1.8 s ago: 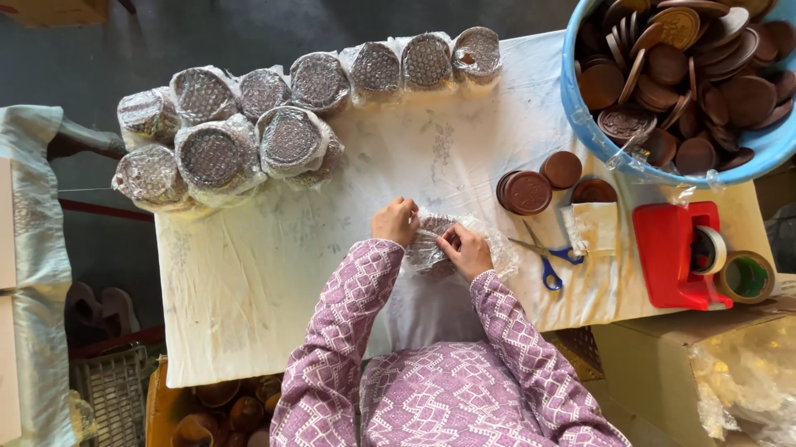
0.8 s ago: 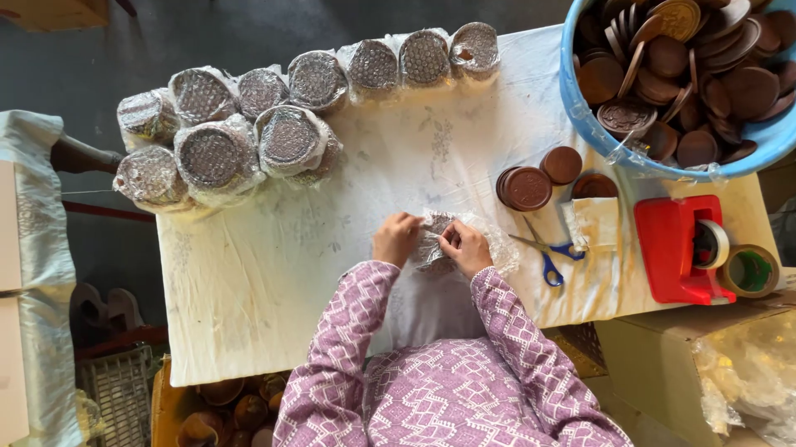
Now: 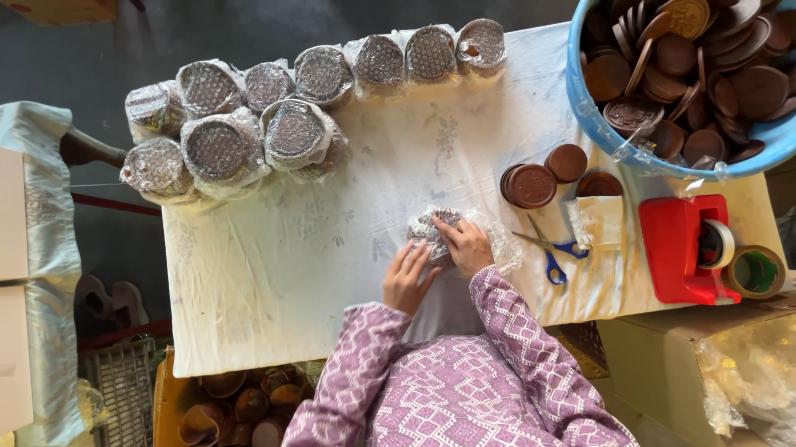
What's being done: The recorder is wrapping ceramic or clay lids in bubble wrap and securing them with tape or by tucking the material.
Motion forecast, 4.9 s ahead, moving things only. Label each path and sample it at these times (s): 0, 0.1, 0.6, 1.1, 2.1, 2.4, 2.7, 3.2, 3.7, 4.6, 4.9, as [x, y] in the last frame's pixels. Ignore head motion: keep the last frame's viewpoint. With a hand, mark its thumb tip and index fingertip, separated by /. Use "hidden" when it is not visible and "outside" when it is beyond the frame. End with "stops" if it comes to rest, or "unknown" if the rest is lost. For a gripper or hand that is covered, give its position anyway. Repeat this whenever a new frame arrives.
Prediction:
round brown clay pot: [435, 235] [434, 236] [437, 239] [432, 242] [433, 243] [434, 243] [435, 246] [435, 214] stops
clear bubble wrap sheet: [445, 236] [444, 236] [440, 238] [428, 241] [429, 241] [424, 241] [421, 245] [435, 205] stops
left hand: [438, 267]/[430, 249] [416, 273]/[409, 257] [419, 255]/[408, 239] [386, 223]/[363, 201] [390, 212]/[374, 201] [339, 215]/[332, 215] [408, 294]/[397, 298] [413, 216]/[402, 202] [412, 260]/[400, 239] [447, 245]/[450, 230] [450, 235]/[459, 214]
right hand: [445, 235]/[433, 215] [443, 235]/[434, 216] [448, 233]/[453, 210] [445, 239]/[450, 216] [446, 240]/[435, 223] [445, 241]/[434, 225] [445, 225]/[448, 221] [462, 222]/[474, 212] [461, 246]/[478, 228] [468, 242]/[475, 238] [467, 253]/[467, 251]

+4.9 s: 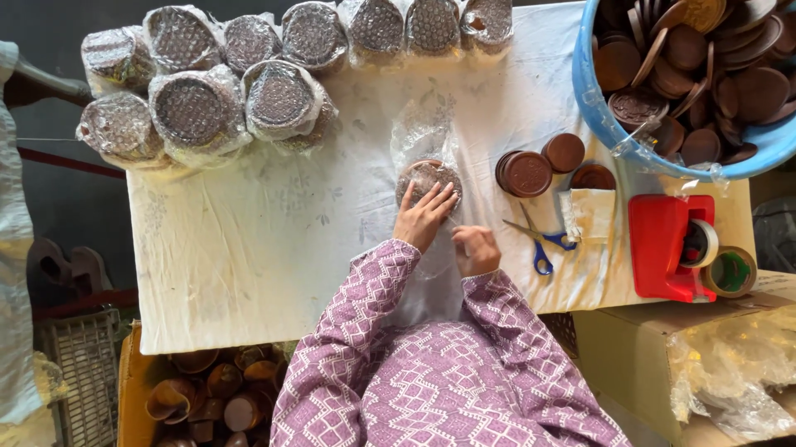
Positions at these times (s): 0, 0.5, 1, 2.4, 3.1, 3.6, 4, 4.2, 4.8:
left hand: [443, 214]/[455, 193] [407, 221]/[396, 206] [400, 241]/[380, 231] [403, 246]/[401, 241] [377, 220]/[370, 219] [409, 232]/[385, 218] [414, 233]/[406, 224] [417, 234]/[414, 227] [399, 253]/[420, 228]
right hand: [461, 235]/[461, 233] [456, 245]/[450, 236] [475, 235]/[478, 227] [449, 234]/[448, 231] [483, 214]/[483, 210] [455, 224]/[463, 225] [452, 227]/[459, 225] [449, 233]/[452, 223] [459, 235]/[451, 221]

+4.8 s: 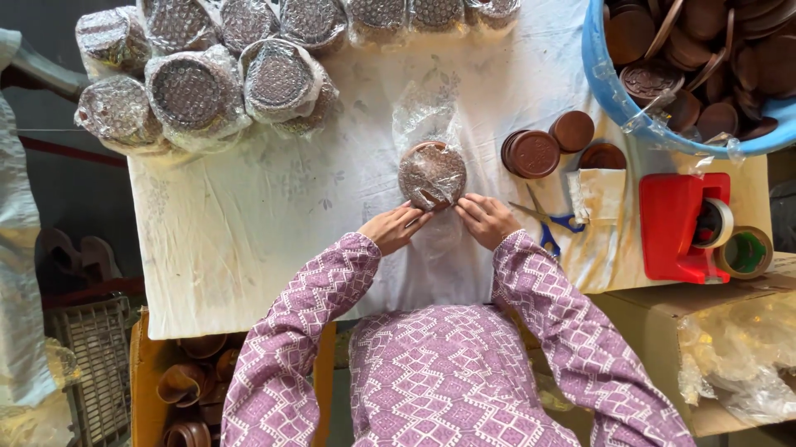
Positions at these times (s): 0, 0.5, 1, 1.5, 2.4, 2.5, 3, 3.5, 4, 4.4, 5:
clear bubble wrap sheet: [432, 170] [432, 170] [433, 170] [431, 170] [433, 160] [434, 160] [434, 160] [436, 156] stops
left hand: [406, 236]/[427, 211] [415, 221]/[434, 209] [425, 226]/[430, 222] [431, 236]/[434, 222] [431, 209]/[427, 198] [439, 215]/[429, 195] [437, 218]/[435, 206] [434, 204]/[432, 197] [436, 197]/[430, 181] [445, 194]/[437, 175] [441, 183]/[435, 165]
right hand: [467, 218]/[459, 202] [464, 217]/[455, 209] [456, 221]/[450, 215] [449, 227]/[446, 213] [450, 205]/[457, 197] [450, 202]/[460, 194] [449, 212]/[458, 197] [449, 202]/[455, 195] [440, 189]/[450, 180] [443, 176]/[452, 171] [446, 173]/[457, 159]

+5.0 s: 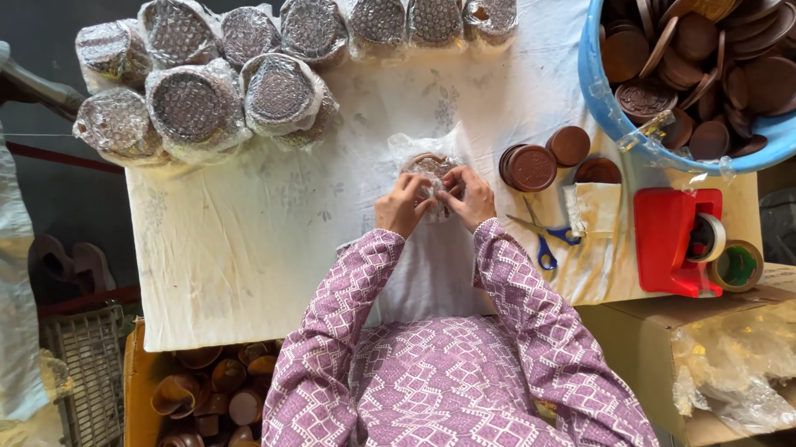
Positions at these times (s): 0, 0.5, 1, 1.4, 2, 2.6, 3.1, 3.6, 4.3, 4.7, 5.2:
strip of clear tape: hidden hidden hidden hidden hidden hidden hidden [704, 273] [700, 289] [695, 301] [697, 291]
left hand: [433, 203]/[427, 185] [433, 201]/[433, 187] [434, 197]/[428, 183] [434, 199]/[429, 193] [437, 195]/[386, 155] [430, 193]/[381, 165] [434, 184]/[388, 155] [434, 191]/[389, 163] [430, 191]/[385, 163] [430, 184]/[386, 156] [429, 186]/[385, 157]
right hand: [438, 193]/[448, 179] [445, 192]/[442, 185] [440, 204]/[436, 181] [441, 202]/[439, 187] [437, 195]/[457, 177] [606, 174]/[588, 171] [709, 282]/[727, 287] [705, 277]/[708, 280] [717, 298]/[734, 294] [701, 311]/[728, 318] [689, 299]/[705, 299]

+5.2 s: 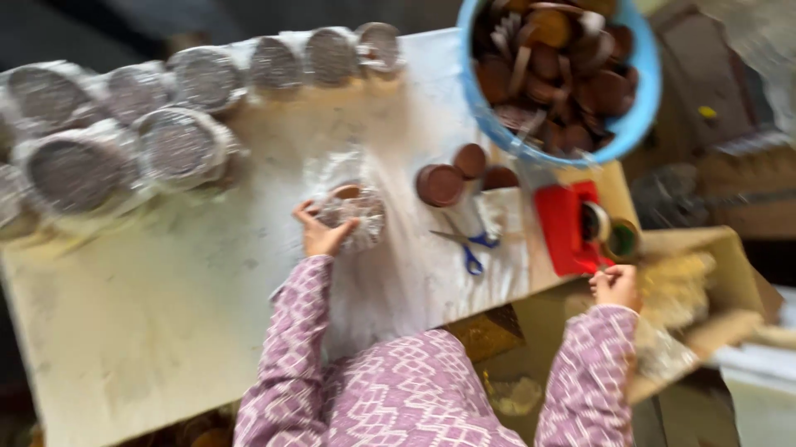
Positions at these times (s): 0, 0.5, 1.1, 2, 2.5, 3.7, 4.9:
strip of clear tape: [598, 264] [347, 200] [336, 202] [334, 200] [333, 200] hidden hidden
left hand: [355, 222]/[306, 202] [353, 217]/[305, 200] [356, 217]/[307, 200] [350, 215]/[302, 193] [354, 219]/[305, 193] [350, 218]/[302, 194] [326, 209]/[314, 206]
right hand: [595, 272]/[606, 270] [364, 211]/[362, 197] [353, 218]/[346, 199] [354, 214]/[344, 194] [353, 214]/[343, 187] [354, 213]/[361, 190] [376, 198]/[378, 196]

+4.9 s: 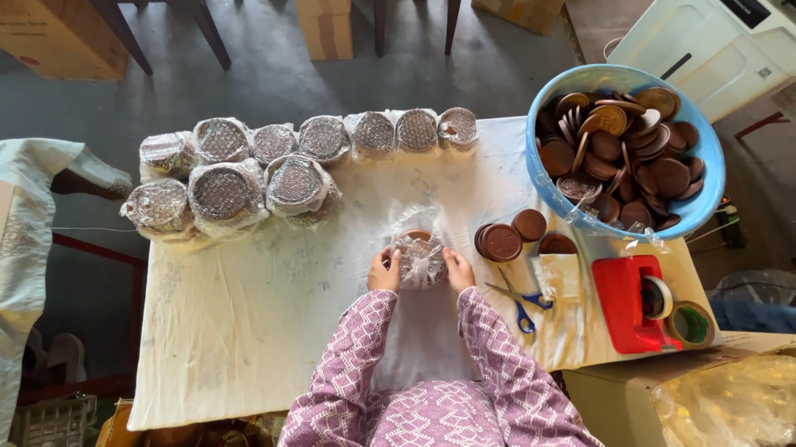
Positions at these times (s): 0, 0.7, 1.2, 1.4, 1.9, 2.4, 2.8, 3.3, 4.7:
round brown clay pot: [419, 258] [401, 274] [406, 267] stops
clear bubble wrap sheet: [418, 251] [402, 278] [406, 266] [415, 268] [413, 274] stops
left hand: [398, 251]/[387, 248] [375, 314]/[381, 310] [386, 278]/[378, 271] [394, 262]/[384, 251] [422, 327]/[424, 311] [380, 305]/[378, 301] [393, 309]/[379, 302] [394, 302]/[376, 295] [394, 306]/[383, 303]
right hand: [443, 250]/[445, 250] [431, 317]/[432, 325] [428, 256]/[430, 253] [448, 267]/[447, 268] [433, 298]/[446, 278] [437, 307]/[441, 295] [441, 296]/[442, 295] [434, 295]/[436, 302] [433, 299]/[444, 303]

